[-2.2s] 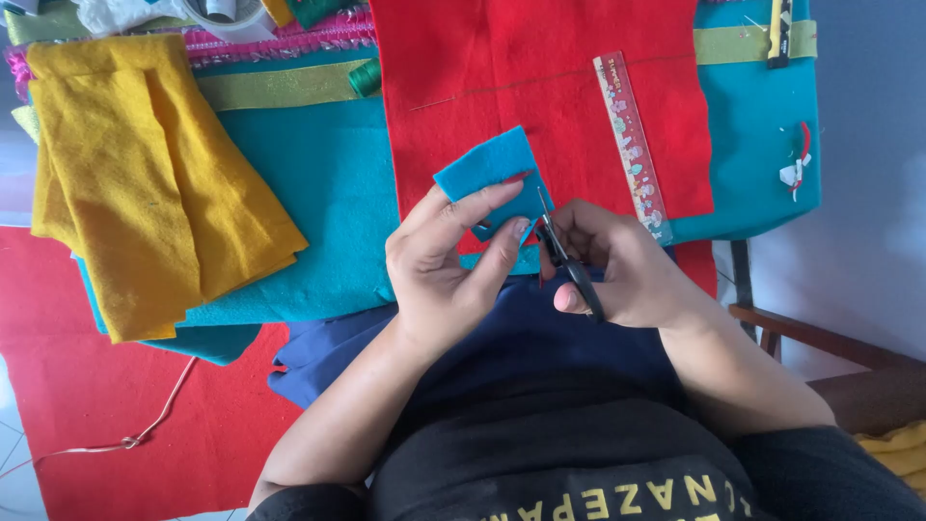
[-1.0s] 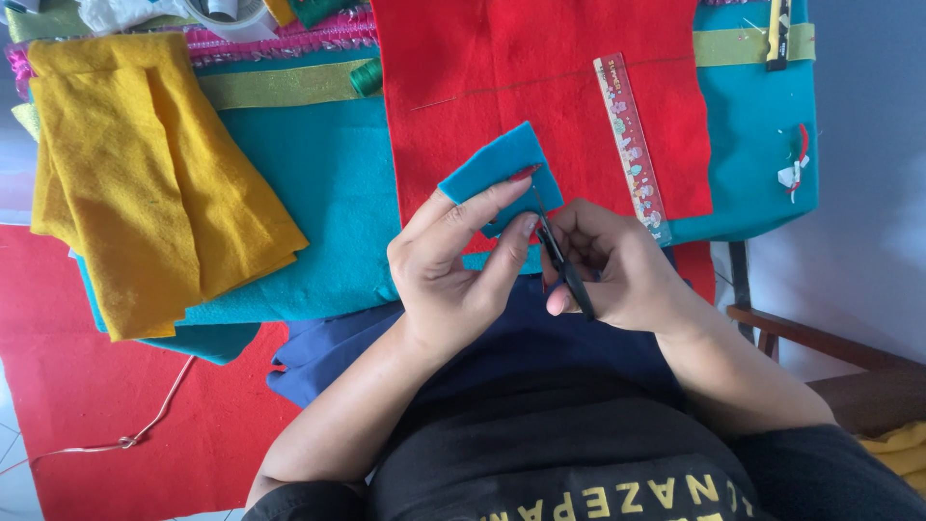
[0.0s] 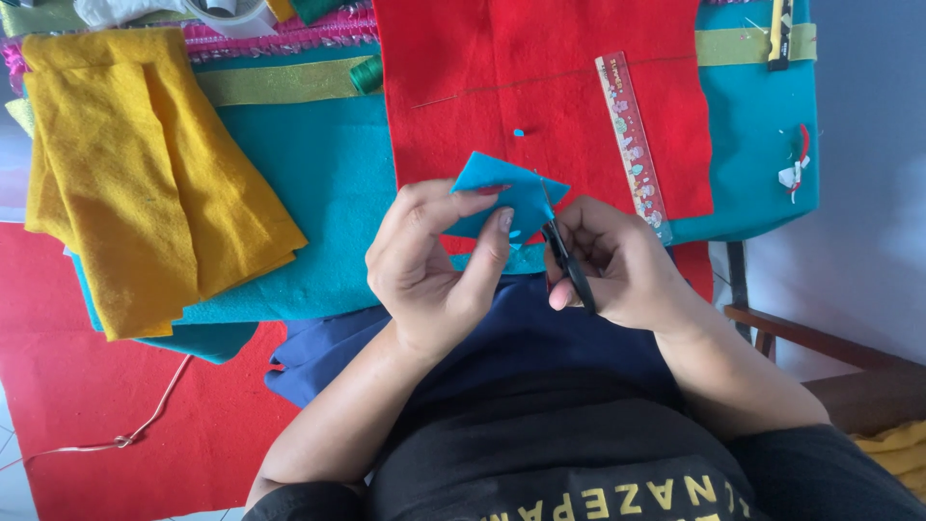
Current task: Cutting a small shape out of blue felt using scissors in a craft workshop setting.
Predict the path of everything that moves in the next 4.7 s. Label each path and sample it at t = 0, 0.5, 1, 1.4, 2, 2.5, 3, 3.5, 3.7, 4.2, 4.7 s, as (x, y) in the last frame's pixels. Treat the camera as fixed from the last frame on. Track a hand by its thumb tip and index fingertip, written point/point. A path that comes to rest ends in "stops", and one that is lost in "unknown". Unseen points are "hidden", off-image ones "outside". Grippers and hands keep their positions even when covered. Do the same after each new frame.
black-handled scissors: (563, 256) (567, 252) (568, 253) (566, 256) (558, 264) (560, 268) (557, 269) (557, 273) (546, 259) (572, 309) (563, 317)
blue felt piece with holes: (509, 197) (518, 217) (534, 230) (535, 237) (530, 248) (544, 249) (541, 255) (543, 258) (558, 264) (569, 257) (529, 266)
left hand: (505, 219)/(484, 201) (522, 232)/(505, 205) (531, 241)/(523, 213) (528, 247)/(521, 222) (521, 219)/(508, 235) (525, 227)/(516, 233) (517, 231)/(513, 229) (514, 226)/(515, 248) (523, 238)/(519, 281) (528, 244)/(483, 211) (521, 260)/(516, 246)
right hand: (546, 309)/(556, 257) (555, 305)/(555, 249) (554, 307)/(555, 248) (548, 311)/(551, 250) (544, 317)/(548, 257) (545, 317)/(550, 258) (544, 320)/(540, 260) (532, 318)/(531, 261) (525, 329)/(536, 268) (547, 342)/(563, 292) (559, 362)/(551, 317)

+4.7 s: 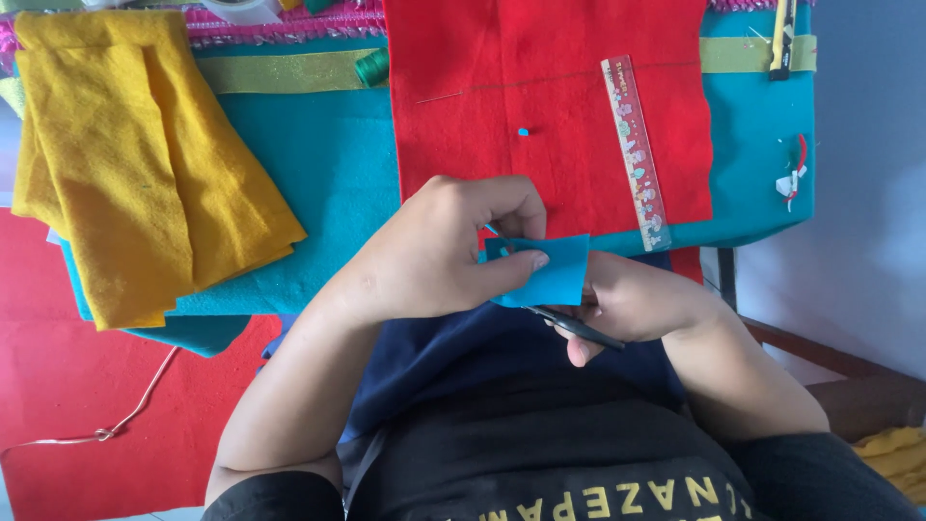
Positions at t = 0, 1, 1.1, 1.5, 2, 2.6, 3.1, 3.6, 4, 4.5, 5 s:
black-handled scissors: (567, 323) (559, 280) (564, 280) (565, 279) (569, 279) (565, 274) (583, 242) (597, 205) (616, 197) (620, 190) (608, 197)
blue felt piece with holes: (541, 269) (582, 230) (590, 230) (596, 222) (586, 222) (583, 213) (593, 178) (612, 146) (594, 117) (483, 157) (491, 206)
left hand: (533, 263)/(529, 249) (528, 253)/(518, 254) (533, 249)/(528, 248) (536, 249)/(538, 245) (539, 258)/(535, 255) (539, 246)/(537, 245) (563, 210)/(564, 208) (576, 169)/(577, 172) (555, 138)/(552, 143) (448, 173)/(451, 177) (458, 167)/(481, 161)
right hand: (563, 367)/(555, 322) (569, 346)/(568, 310) (572, 340)/(570, 306) (572, 344)/(562, 300) (577, 337)/(575, 303) (572, 338)/(573, 296) (581, 296)/(560, 231) (586, 252)/(583, 203) (586, 225)/(614, 202) (626, 223)/(646, 179) (626, 228)/(634, 208)

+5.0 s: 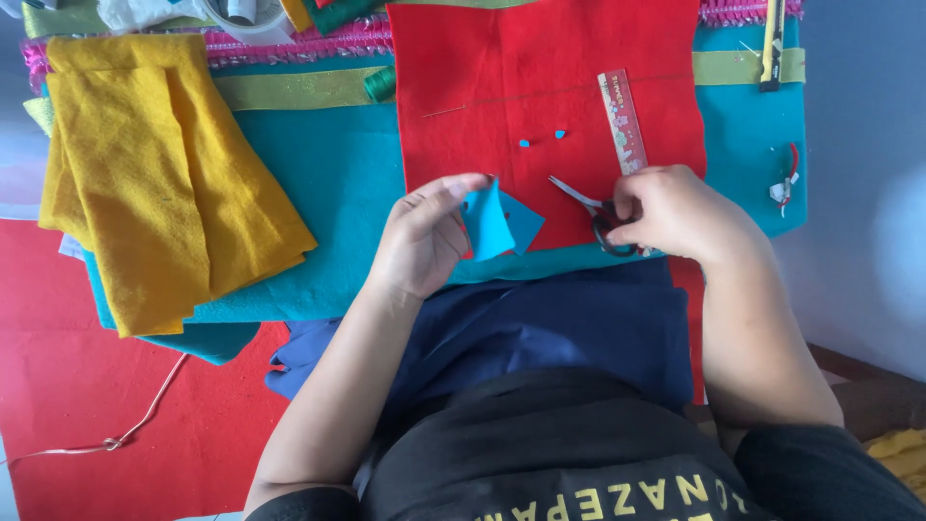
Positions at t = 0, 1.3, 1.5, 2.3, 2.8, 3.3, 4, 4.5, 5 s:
black-handled scissors: (596, 211) (591, 244) (591, 244) (590, 222) (615, 194) (580, 285) (585, 298) stops
blue felt piece with holes: (488, 221) (495, 261) (497, 260) (497, 241) (518, 226) (492, 217) (516, 235) stops
left hand: (456, 186)/(477, 180) (504, 272)/(522, 207) (507, 270)/(525, 206) (509, 257)/(516, 214) (533, 254)/(531, 186) (517, 246)/(524, 209) (548, 270)/(542, 222) (547, 266)/(542, 221) (538, 250)/(544, 220)
right hand: (616, 240)/(624, 221) (528, 148)/(536, 138) (533, 138)/(538, 139) (606, 247)/(620, 224) (607, 210)/(630, 195) (563, 317)/(577, 298) (561, 338)/(569, 301) (561, 336)/(570, 302) (563, 329)/(575, 297)

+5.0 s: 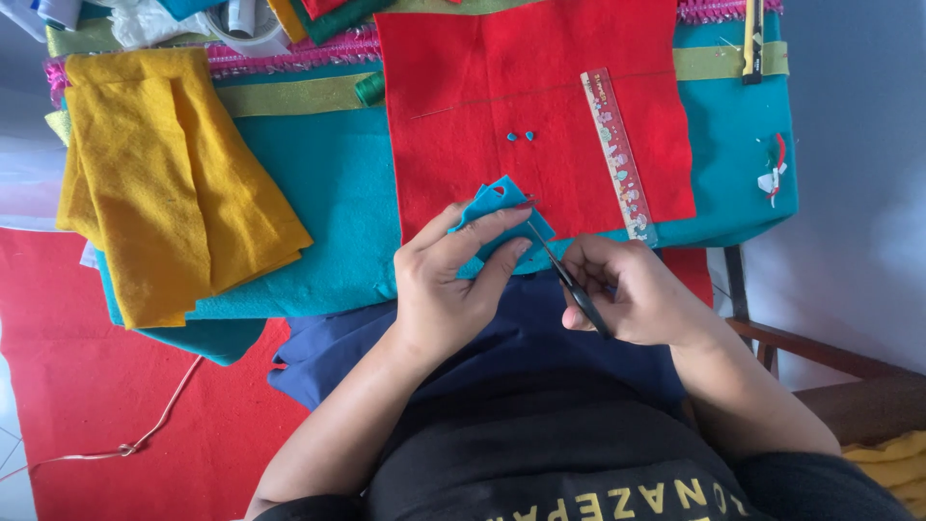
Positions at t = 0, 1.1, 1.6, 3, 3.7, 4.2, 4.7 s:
black-handled scissors: (570, 282) (570, 271) (572, 269) (571, 286) (564, 293) stops
blue felt piece with holes: (503, 226) (518, 246) (521, 247) (558, 277) (590, 260) (586, 265) (589, 273)
left hand: (522, 240)/(525, 210) (507, 240)/(515, 238) (518, 248)/(526, 225) (538, 272)/(541, 265) (567, 307)/(580, 280) (529, 269)/(525, 265) (532, 257)/(532, 263)
right hand: (552, 320)/(565, 291) (554, 306)/(564, 282) (552, 299)/(564, 277) (548, 320)/(555, 294) (574, 348)/(554, 291) (579, 351)/(569, 326) (559, 350)/(564, 333)

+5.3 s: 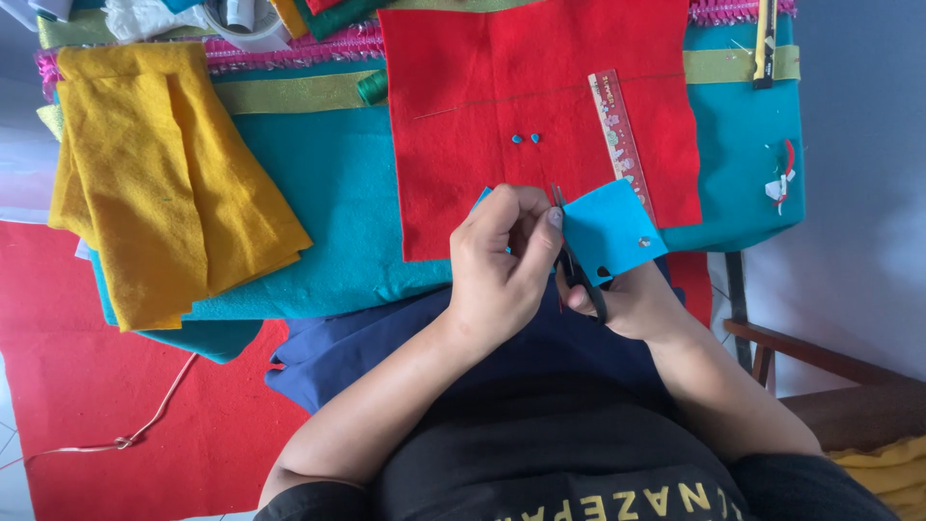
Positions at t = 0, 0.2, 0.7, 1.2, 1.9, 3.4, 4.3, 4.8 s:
black-handled scissors: (573, 268) (570, 265) (567, 260) (601, 331) (624, 333) (609, 276) (592, 271) (592, 269)
blue felt piece with holes: (611, 232) (611, 235) (609, 228) (600, 297) (631, 259) (552, 141) (564, 151) (568, 148)
left hand: (551, 208)/(555, 221) (552, 208)/(556, 221) (552, 205)/(554, 218) (558, 219)/(597, 216) (597, 253)/(619, 247) (546, 208)/(529, 152) (550, 204)/(545, 169) (546, 210)/(546, 161)
right hand: (566, 307)/(564, 283) (570, 299)/(567, 271) (566, 294)/(556, 265) (659, 355)/(610, 346) (699, 352)/(603, 242) (608, 330)/(603, 280) (576, 320)/(594, 283) (576, 316)/(590, 280)

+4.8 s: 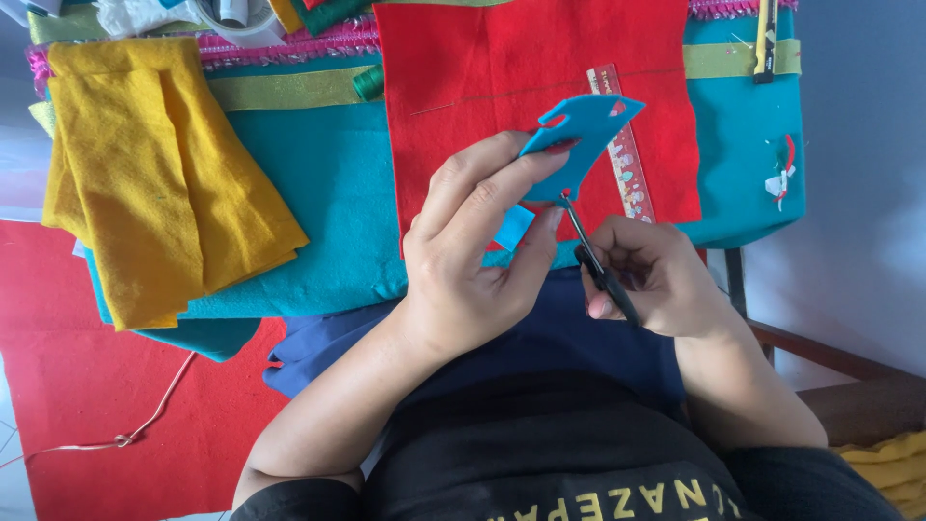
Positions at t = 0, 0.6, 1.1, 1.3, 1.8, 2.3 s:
black-handled scissors: (598, 268) (599, 255) (609, 225) (641, 185) (672, 177) (623, 179)
blue felt piece with holes: (576, 145) (571, 122) (575, 79) (558, 61) (530, 83) (461, 74)
tiny blue felt cutout: hidden hidden (587, 149) (568, 123) (526, 126) (529, 128)
left hand: (552, 208)/(554, 158) (565, 198)/(557, 129) (576, 158)/(566, 83) (555, 128)/(552, 61) (510, 133)/(524, 82) (471, 91)/(445, 71)
right hand: (581, 316)/(596, 279) (584, 301)/(597, 268) (583, 264)/(602, 237) (613, 214)/(636, 203) (648, 196)/(672, 205) (600, 202)/(634, 187)

